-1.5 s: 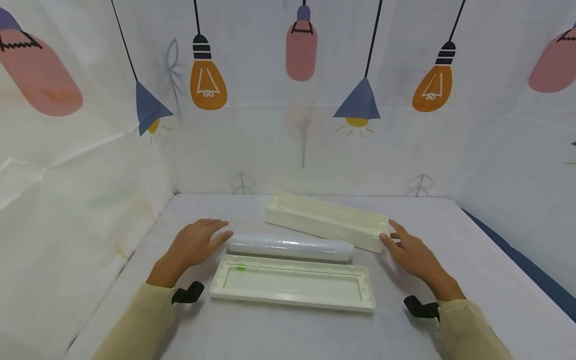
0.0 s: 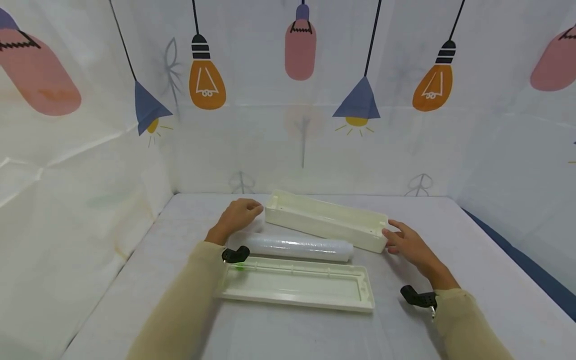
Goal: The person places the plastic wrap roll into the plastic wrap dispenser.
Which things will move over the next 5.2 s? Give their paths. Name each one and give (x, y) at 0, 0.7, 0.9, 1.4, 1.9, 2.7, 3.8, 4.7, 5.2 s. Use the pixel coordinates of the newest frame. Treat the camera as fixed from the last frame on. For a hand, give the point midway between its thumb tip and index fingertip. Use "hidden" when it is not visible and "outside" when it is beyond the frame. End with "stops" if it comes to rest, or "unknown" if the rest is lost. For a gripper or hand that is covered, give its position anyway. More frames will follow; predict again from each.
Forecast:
cream plastic dispenser box: (327, 221) (327, 221) (328, 221) (327, 221) (319, 217) (313, 213) (301, 215) (294, 219) (296, 219)
left hand: (261, 209) (270, 204) (270, 203) (271, 204) (259, 204) (250, 203) (239, 206) (234, 211) (231, 217)
right hand: (391, 228) (389, 232) (388, 232) (386, 231) (382, 225) (375, 219) (362, 214) (355, 218) (360, 222)

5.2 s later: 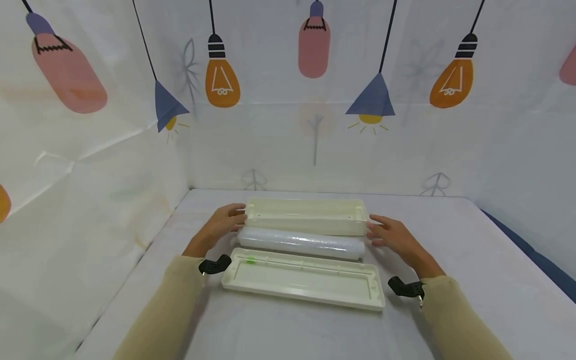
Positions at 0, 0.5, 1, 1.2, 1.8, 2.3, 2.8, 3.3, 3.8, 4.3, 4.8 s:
plastic wrap roll: (301, 243) (301, 243) (301, 243) (302, 245) (301, 245) (301, 245) (301, 243) (301, 239) (303, 236) (304, 230) (306, 224)
left hand: (244, 212) (240, 228) (239, 236) (238, 238) (238, 241) (237, 243) (237, 240) (237, 236) (238, 234) (240, 228) (240, 224)
right hand: (372, 221) (373, 236) (371, 248) (368, 252) (365, 256) (363, 256) (364, 254) (367, 250) (368, 245) (370, 237) (372, 230)

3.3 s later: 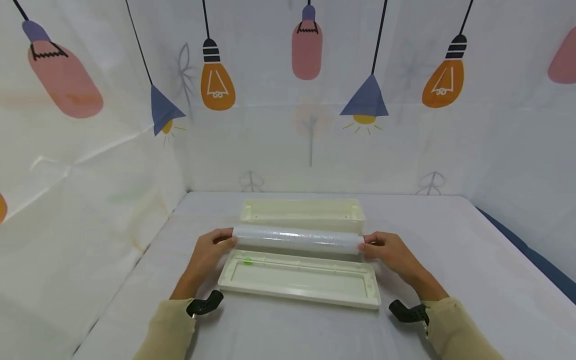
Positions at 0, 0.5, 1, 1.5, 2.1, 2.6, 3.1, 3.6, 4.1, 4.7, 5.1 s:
plastic wrap roll: (298, 239) (299, 236) (300, 230) (302, 225) (302, 215) (304, 209) (303, 207) stops
left hand: (234, 237) (235, 235) (236, 229) (237, 226) (240, 218) (241, 210) (241, 206) stops
right hand: (363, 249) (364, 243) (365, 236) (367, 229) (367, 218) (367, 212) (366, 209) (365, 205) stops

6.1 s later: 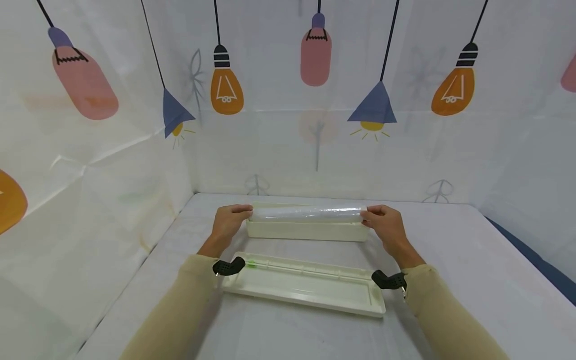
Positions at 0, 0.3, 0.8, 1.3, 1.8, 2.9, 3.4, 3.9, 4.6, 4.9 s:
left hand: (249, 211) (249, 212) (250, 211) (250, 215) (248, 216) (248, 217) (248, 217) (248, 217) (245, 215) (242, 224)
right hand: (367, 213) (367, 214) (366, 214) (366, 215) (366, 215) (366, 214) (365, 214) (366, 213) (368, 217) (373, 228)

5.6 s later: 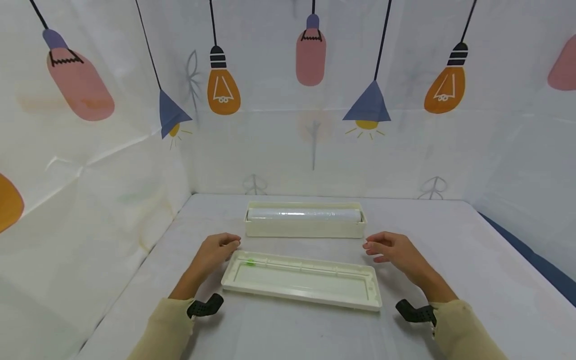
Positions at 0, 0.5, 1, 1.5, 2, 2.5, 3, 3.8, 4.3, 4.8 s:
cream dispenser lid with green label: (301, 280) (301, 280) (302, 280) (302, 279) (301, 271) (304, 260) (303, 257) (307, 252) (311, 248) (312, 242)
left hand: (238, 243) (241, 249) (242, 255) (242, 252) (240, 246) (240, 237) (238, 234) (240, 234) stops
right hand: (370, 245) (371, 261) (370, 270) (371, 269) (371, 258) (376, 243) (374, 245) (380, 237) (382, 234) (385, 231)

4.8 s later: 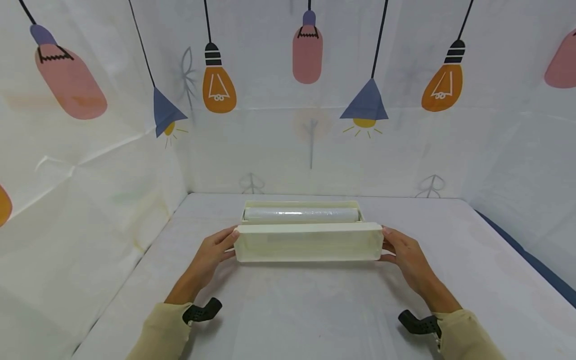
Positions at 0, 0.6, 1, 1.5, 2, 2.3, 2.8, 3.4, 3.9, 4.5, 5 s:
cream dispenser lid with green label: (309, 242) (312, 230) (310, 222) (310, 211) (312, 207) (311, 205) (307, 207) (306, 206) stops
left hand: (238, 231) (241, 218) (239, 213) (237, 207) (239, 205) (239, 205) (239, 208) (241, 211) (242, 212) stops
right hand: (382, 230) (386, 218) (385, 212) (384, 205) (385, 202) (384, 200) (375, 205) (369, 209) (363, 212) (361, 212) (359, 214)

